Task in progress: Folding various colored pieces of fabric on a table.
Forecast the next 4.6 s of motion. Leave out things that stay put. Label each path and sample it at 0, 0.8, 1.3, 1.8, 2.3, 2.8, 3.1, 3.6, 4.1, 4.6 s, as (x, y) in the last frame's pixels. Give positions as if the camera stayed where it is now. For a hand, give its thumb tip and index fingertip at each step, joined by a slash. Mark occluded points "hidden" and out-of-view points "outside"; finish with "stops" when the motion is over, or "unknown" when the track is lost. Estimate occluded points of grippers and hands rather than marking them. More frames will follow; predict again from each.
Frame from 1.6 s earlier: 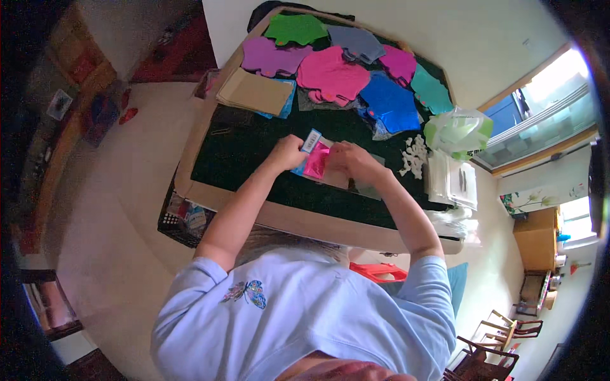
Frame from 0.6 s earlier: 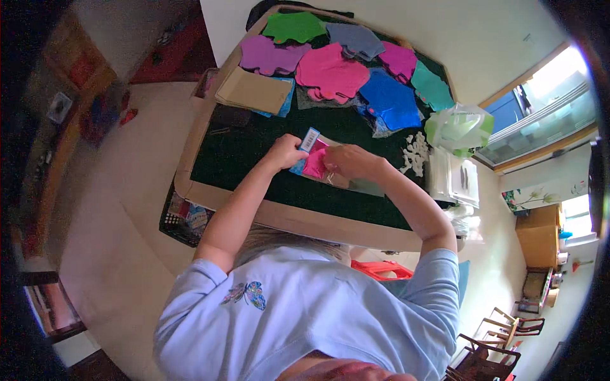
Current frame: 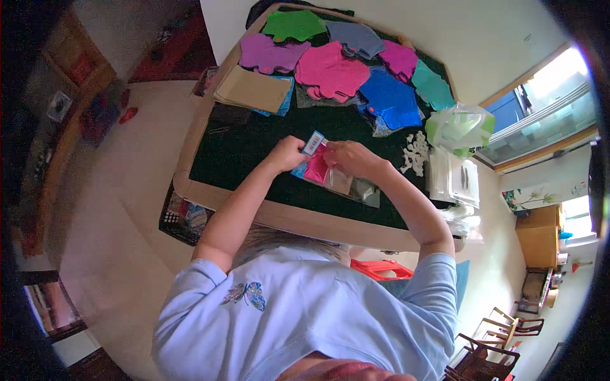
clear packet with pink fabric and card: (329, 168) (331, 170) (331, 166) (330, 165) (330, 167) (333, 170) (334, 171) (336, 174) (335, 174) (340, 178)
left hand: (310, 160)/(305, 155) (313, 161)/(308, 157) (310, 155)/(305, 149) (309, 154)/(306, 150) (310, 158)/(306, 153) (313, 160)/(308, 156) (314, 162)/(310, 158) (318, 165)/(313, 159) (317, 166)/(312, 162) (320, 169)/(316, 164)
right hand: (333, 162)/(332, 161) (333, 170)/(330, 167) (347, 183)/(345, 163) (339, 171)/(331, 165) (337, 175)/(334, 169) (337, 178)/(336, 172) (338, 183)/(336, 178) (338, 185)/(338, 180) (338, 188)/(338, 184) (339, 183)/(335, 154)

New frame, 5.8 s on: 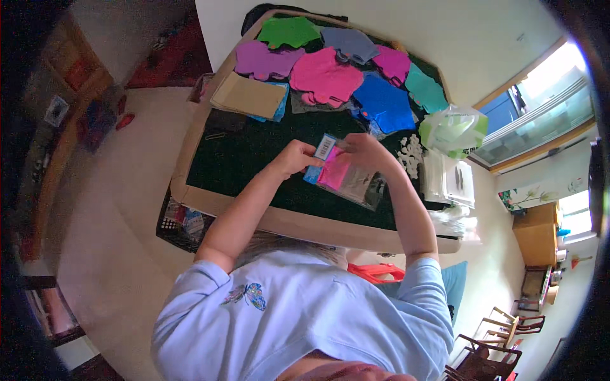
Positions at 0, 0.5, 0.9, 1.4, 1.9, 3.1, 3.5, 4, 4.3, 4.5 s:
left hand: (322, 164)/(323, 159) (323, 162)/(323, 158) (323, 164)/(323, 160) (325, 165)/(323, 161) (328, 167)/(327, 161) (325, 161)/(324, 164) (319, 166)/(319, 165) (318, 157)/(319, 160) (319, 156)/(320, 157) (323, 150)/(325, 151)
right hand: (338, 158)/(344, 150) (336, 156)/(341, 146) (342, 148)/(342, 145) (342, 147)/(342, 144) (340, 146)/(341, 145) (339, 134)/(342, 136) (340, 136)/(340, 137) (340, 139)/(340, 140) (338, 141)/(338, 140) (336, 142)/(336, 142)

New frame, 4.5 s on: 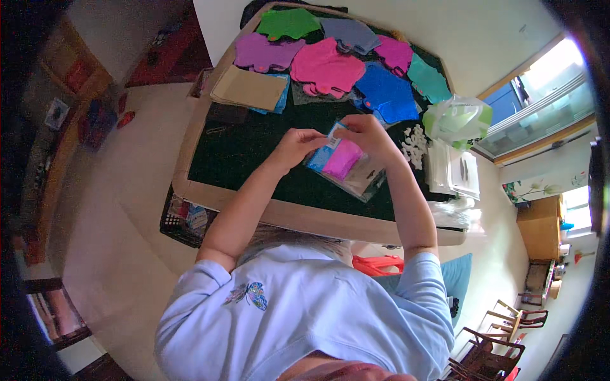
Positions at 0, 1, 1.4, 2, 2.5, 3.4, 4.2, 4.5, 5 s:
clear packet with pink fabric and card: (347, 163) (346, 163) (346, 159) (318, 151) (326, 153) (325, 153) (329, 149) stops
left hand: (326, 142)/(328, 143) (327, 138)/(327, 143) (327, 139)/(326, 144) (320, 173)/(329, 163) (332, 182)/(342, 162) (332, 182)/(342, 162) (332, 175)/(338, 148) stops
right hand: (339, 134)/(339, 133) (340, 136)/(342, 135) (340, 134)/(342, 133) (297, 136)/(290, 126) (323, 126)/(326, 122) (339, 132)/(341, 126) (342, 205)/(337, 191) (344, 189)/(339, 178) (402, 128)/(402, 122)

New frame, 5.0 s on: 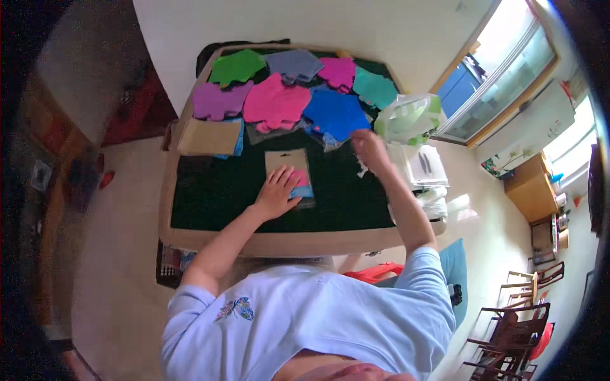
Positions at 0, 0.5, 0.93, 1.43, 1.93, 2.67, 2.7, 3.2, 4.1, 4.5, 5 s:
thin translucent strip: hidden hidden hidden (344, 154) (321, 154) (314, 205) (313, 207) hidden hidden hidden hidden
left hand: (298, 199)/(297, 174) (300, 206)/(295, 186) (287, 202)/(293, 187) (295, 203)/(303, 191) (304, 203)/(308, 192) (304, 198)/(308, 184) stops
right hand: (356, 142)/(355, 137) (399, 128)/(399, 130) (397, 124)/(398, 125) (347, 174)/(345, 162) (317, 180)/(310, 171) (316, 242)/(309, 228) (315, 244)/(309, 229) (313, 227)/(309, 215) (326, 195)/(328, 192) stops

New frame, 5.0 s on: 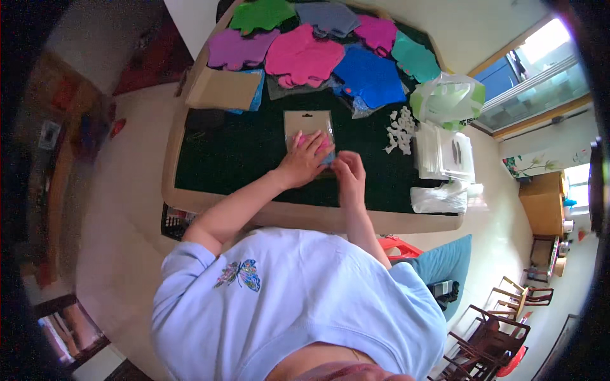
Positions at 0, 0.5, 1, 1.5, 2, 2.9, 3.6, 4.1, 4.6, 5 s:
clear packet with pink fabric and card: (310, 140) (311, 139) (314, 128) (312, 123) (312, 123) (311, 121) (316, 124) (313, 125) (312, 124) (312, 131)
left hand: (324, 166)/(332, 145) (325, 165)/(333, 139) (328, 159)/(333, 138) (328, 161)/(328, 154) (331, 161)/(329, 154) (309, 161)/(313, 155) (172, 83)/(173, 82) (175, 60)/(177, 63) (293, 161)/(310, 131) (310, 154)/(307, 151)
right hand: (345, 161)/(348, 155) (333, 146)/(340, 142) (331, 140)/(331, 140) (331, 135)/(331, 135) (330, 134)/(331, 135) (330, 133)/(331, 134) (335, 135)/(335, 135) (333, 136)/(334, 135) (332, 134)/(332, 134) (347, 156)/(345, 144)

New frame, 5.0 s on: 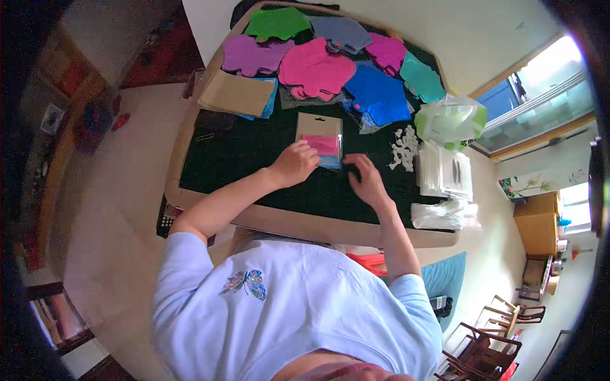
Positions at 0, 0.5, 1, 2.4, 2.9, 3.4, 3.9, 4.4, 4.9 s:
left hand: (316, 166)/(313, 163) (307, 174)/(309, 168) (301, 174)/(301, 167) (311, 159)/(319, 151) (311, 158)/(319, 152) (312, 165)/(319, 152) stops
right hand: (352, 171)/(351, 159) (342, 177)/(343, 173) (342, 174)/(343, 172) (332, 191)/(321, 173) (329, 189)/(320, 170) (337, 184)/(328, 166) (332, 187)/(320, 170) (323, 190)/(312, 172) (352, 178)/(342, 161)

